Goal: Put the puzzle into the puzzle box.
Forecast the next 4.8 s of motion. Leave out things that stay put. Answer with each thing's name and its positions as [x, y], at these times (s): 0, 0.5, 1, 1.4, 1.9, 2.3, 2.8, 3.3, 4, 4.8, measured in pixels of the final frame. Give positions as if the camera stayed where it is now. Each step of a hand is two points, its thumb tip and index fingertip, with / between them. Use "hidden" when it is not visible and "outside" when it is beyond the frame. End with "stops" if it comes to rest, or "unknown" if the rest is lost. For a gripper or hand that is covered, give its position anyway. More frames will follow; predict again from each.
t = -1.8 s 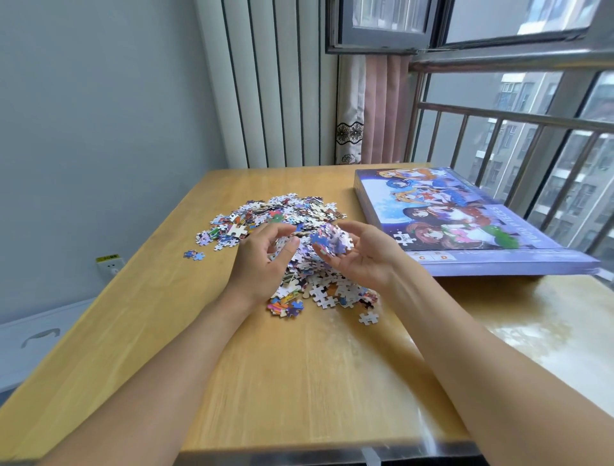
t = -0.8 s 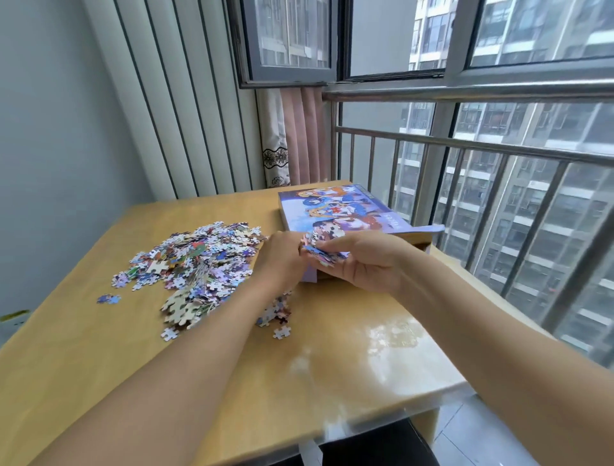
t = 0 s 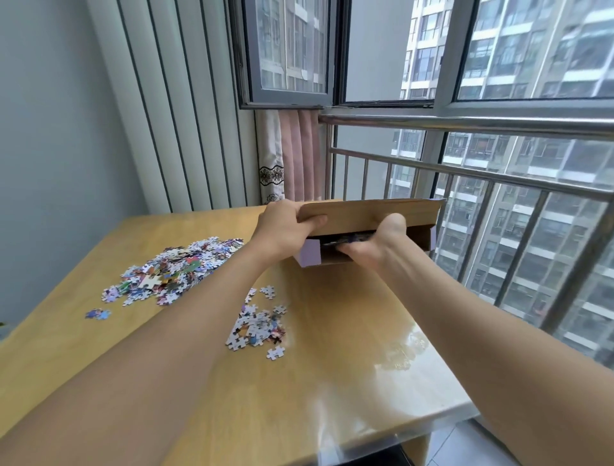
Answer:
purple illustrated puzzle box: [363, 231] [356, 203] [358, 192] [353, 241] [349, 254] stops
pile of loose jigsaw pieces: [192, 277] [192, 277] [192, 277] [192, 277] [192, 277] [197, 291] [187, 296] [179, 303] [184, 310] [173, 311]
left hand: [325, 215]/[324, 213] [310, 179]/[313, 181] [302, 171]/[309, 181] [304, 237]/[306, 250] [227, 259]/[228, 254] [135, 267]/[114, 270] [179, 277]/[160, 258] [191, 296]/[171, 260] [203, 288]/[179, 261] [203, 294]/[170, 256]
right hand: [372, 218]/[353, 217] [338, 245]/[335, 229] [356, 208]/[360, 222] [330, 278]/[335, 280] [244, 252]/[245, 258] [208, 240]/[237, 240] [177, 279]/[197, 261] [170, 287]/[207, 269] [184, 275]/[199, 275] [177, 296]/[192, 274]

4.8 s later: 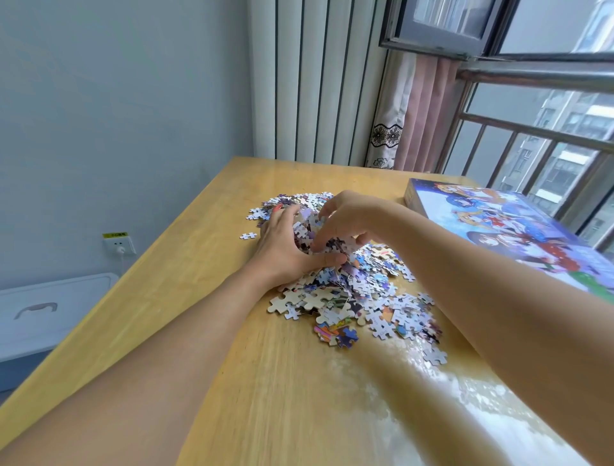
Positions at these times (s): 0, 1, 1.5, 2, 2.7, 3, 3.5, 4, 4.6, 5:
purple illustrated puzzle box: [499, 235] [499, 235] [499, 235] [499, 235] [499, 235] [491, 248] [508, 219] [508, 212] [514, 206] [518, 204]
pile of loose jigsaw pieces: [345, 274] [383, 265] stops
handful of jigsaw pieces: [321, 235] [347, 236] [405, 221] [449, 230] [448, 235] [513, 227] [566, 255] [567, 248] [567, 219] [523, 226]
left hand: [347, 256]/[299, 203] [333, 231]/[342, 228] [346, 225]/[350, 214] [468, 267]/[432, 262] [388, 253]/[373, 247] [487, 316]/[483, 282] [523, 186]/[503, 185] [528, 169]/[506, 165] [551, 158]/[525, 156] [546, 156]/[527, 154]
right hand: [311, 250]/[321, 228] [340, 241]/[342, 234] [391, 224]/[390, 222] [441, 226]/[433, 226] [431, 235]/[427, 234] [494, 228]/[485, 225] [542, 251]/[537, 246] [553, 246]/[536, 235] [576, 211]/[560, 207] [547, 232]/[552, 229]

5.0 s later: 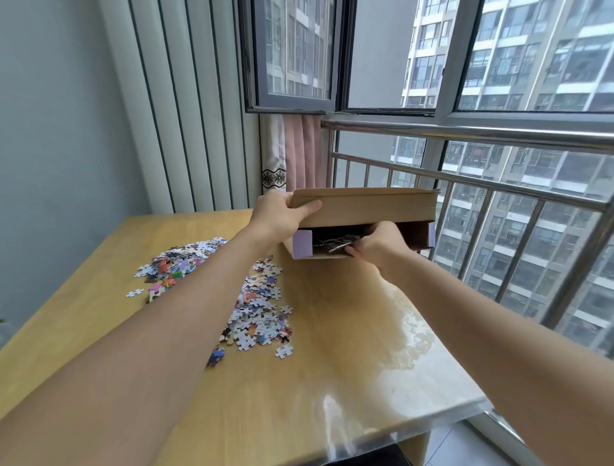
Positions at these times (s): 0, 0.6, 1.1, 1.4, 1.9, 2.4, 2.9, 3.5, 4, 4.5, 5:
purple illustrated puzzle box: [359, 223] [359, 222] [360, 211] [367, 219] [358, 253] stops
pile of loose jigsaw pieces: [221, 288] [221, 288] [221, 288] [221, 288] [221, 288] [221, 288] [194, 301] [193, 301] [192, 308] stops
left hand: [320, 201]/[316, 199] [318, 200]/[315, 199] [311, 191]/[312, 195] [308, 208]/[311, 211] [313, 278]/[301, 293] [187, 265]/[174, 262] [178, 270]/[175, 263] [151, 264]/[137, 256] [181, 272]/[181, 269] [193, 277]/[189, 264] [193, 280]/[199, 266]
right hand: [351, 245]/[355, 242] [330, 267]/[328, 246] [372, 235]/[365, 240] [375, 242]/[365, 248] [308, 272]/[307, 282] [242, 252]/[265, 252] [212, 262]/[228, 266] [159, 251]/[171, 256] [182, 281]/[194, 253] [226, 329]/[199, 274] [220, 316]/[212, 260]

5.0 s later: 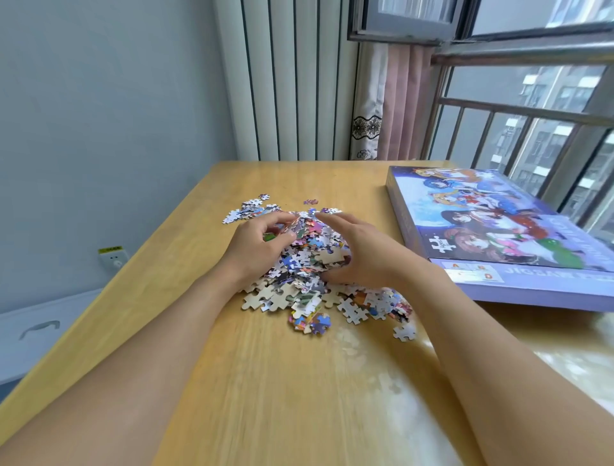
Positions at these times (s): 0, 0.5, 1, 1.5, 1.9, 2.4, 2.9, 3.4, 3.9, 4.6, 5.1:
handful of jigsaw pieces: hidden [314, 239] [318, 235] [348, 214] [340, 232] [331, 235] [327, 246] [332, 243] [331, 233] [341, 231] [330, 230]
left hand: [292, 230]/[297, 215] [306, 246]/[300, 219] [292, 228]/[299, 218] [286, 217]/[293, 216] [340, 248]/[316, 208] [332, 244]/[318, 216] [332, 248]/[315, 203] [322, 259]/[314, 248] [325, 240]/[317, 219] [335, 229]/[328, 216] [320, 220]/[312, 208]
right hand: [322, 276]/[314, 210] [324, 260]/[314, 224] [328, 254]/[321, 232] [346, 211]/[346, 214] [335, 219]/[330, 220] [333, 227]/[330, 231] [312, 228]/[314, 228] [323, 233]/[328, 230] [310, 264]/[318, 244] [327, 224]/[322, 228] [314, 227]/[306, 229]

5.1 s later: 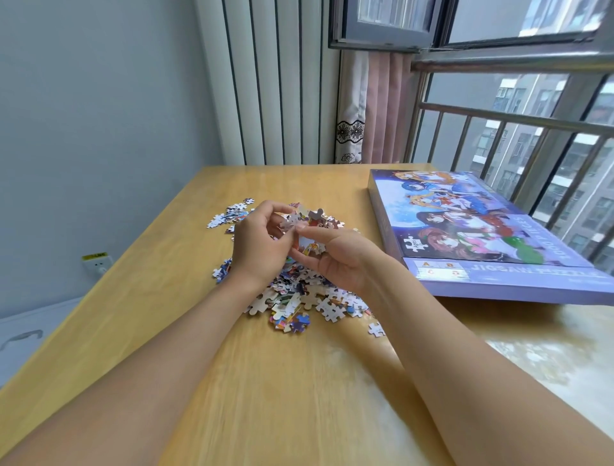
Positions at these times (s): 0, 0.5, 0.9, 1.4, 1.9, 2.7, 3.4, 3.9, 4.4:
purple illustrated puzzle box: [460, 225] [460, 225] [460, 225] [462, 213] [475, 211] [482, 191] [486, 154] [489, 170] [463, 219]
handful of jigsaw pieces: [309, 233] [321, 231] [368, 221] [477, 238] [494, 245] [463, 214] hidden hidden hidden
left hand: [299, 223]/[292, 212] [295, 217]/[288, 208] [345, 260]/[341, 219] [418, 221]/[423, 232] [439, 175]/[434, 179] [445, 143]/[448, 145] [435, 93]/[447, 104] [432, 131]/[436, 145] [435, 237]/[440, 246]
right hand: [293, 230]/[287, 232] [309, 231]/[308, 230] [357, 221]/[354, 219] [461, 236]/[446, 232] [481, 234]/[474, 231] [491, 211]/[485, 204] [511, 191]/[504, 183] [511, 193]/[511, 206] [468, 248]/[453, 255]

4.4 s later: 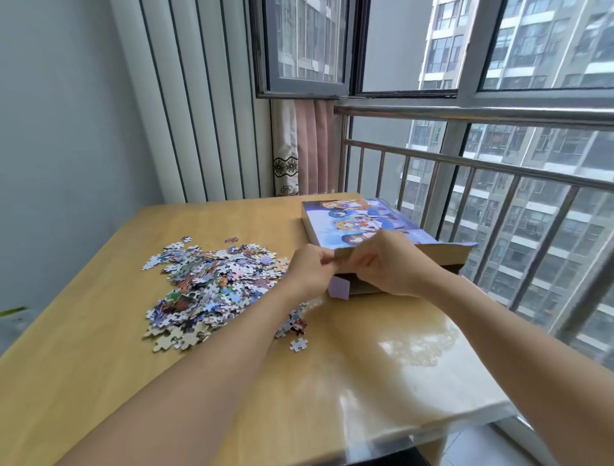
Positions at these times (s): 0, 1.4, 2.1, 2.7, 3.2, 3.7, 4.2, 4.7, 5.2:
purple illustrated puzzle box: [374, 240] [375, 243] [375, 243] [375, 243] [375, 243] [375, 243] [377, 235] [386, 225] [390, 218]
pile of loose jigsaw pieces: [219, 290] [201, 298] [209, 307] [224, 290] stops
handful of jigsaw pieces: hidden hidden [225, 272] [236, 254] [249, 278] [291, 271] [357, 248] [384, 256] [392, 238]
left hand: [342, 260]/[347, 267] [180, 264]/[195, 257] [190, 269]/[199, 262] [187, 265]/[197, 261] [183, 264]/[193, 260] [242, 278]/[248, 259] [332, 271]/[337, 276] [343, 206]/[343, 211] [343, 198]/[346, 203]
right hand: [362, 267]/[351, 274] [207, 312]/[211, 256] [222, 286]/[231, 275] [227, 260]/[241, 266] [239, 269]/[244, 269] [277, 272]/[278, 269] [343, 248]/[341, 243] [373, 255]/[370, 254] [383, 229]/[379, 231]

